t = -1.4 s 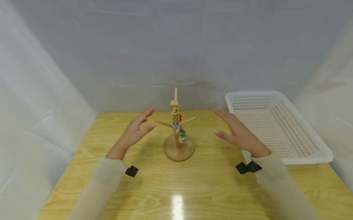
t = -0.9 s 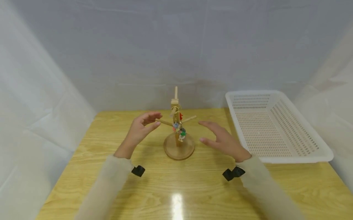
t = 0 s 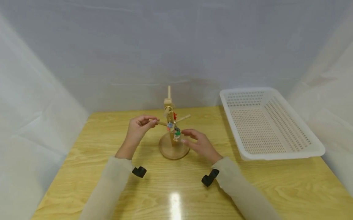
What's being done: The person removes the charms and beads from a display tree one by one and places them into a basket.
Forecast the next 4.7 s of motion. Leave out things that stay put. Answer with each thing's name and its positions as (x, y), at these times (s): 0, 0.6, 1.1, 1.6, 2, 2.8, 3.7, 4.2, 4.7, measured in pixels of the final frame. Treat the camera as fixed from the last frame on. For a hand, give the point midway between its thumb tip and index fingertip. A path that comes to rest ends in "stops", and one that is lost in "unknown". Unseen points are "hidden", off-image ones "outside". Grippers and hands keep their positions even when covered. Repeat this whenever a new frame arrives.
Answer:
green and white charm keychain: (177, 134) (177, 134) (177, 136) (178, 135) (182, 135) (190, 128) (198, 121) (201, 118) (204, 118)
right hand: (177, 135) (176, 132) (173, 137) (173, 137) (176, 138) (184, 131) (192, 124) (194, 121) (197, 122)

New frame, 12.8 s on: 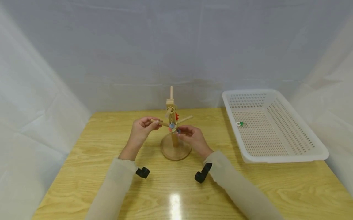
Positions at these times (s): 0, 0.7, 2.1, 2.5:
dark blue charm keychain: (179, 131) (185, 131) (208, 119) (214, 119)
right hand: (173, 131) (178, 130) (200, 118) (207, 118)

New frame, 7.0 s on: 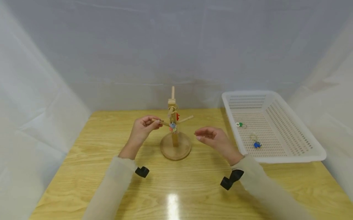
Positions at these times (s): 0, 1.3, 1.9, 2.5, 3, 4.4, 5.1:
gray-blue and orange charm keychain: (173, 126) (173, 126) (171, 127) (167, 127) (169, 129) (175, 123) (180, 122)
right hand: (191, 134) (172, 133) (167, 132) (163, 132) (162, 132) (169, 128) (172, 127)

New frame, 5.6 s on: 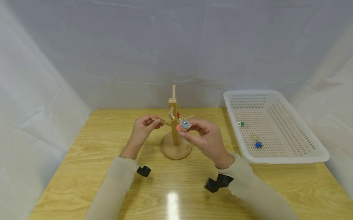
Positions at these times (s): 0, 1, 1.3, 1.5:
gray-blue and orange charm keychain: (184, 125) (200, 125) (210, 125) (217, 124)
right hand: (176, 130) (191, 130) (202, 130) (209, 129)

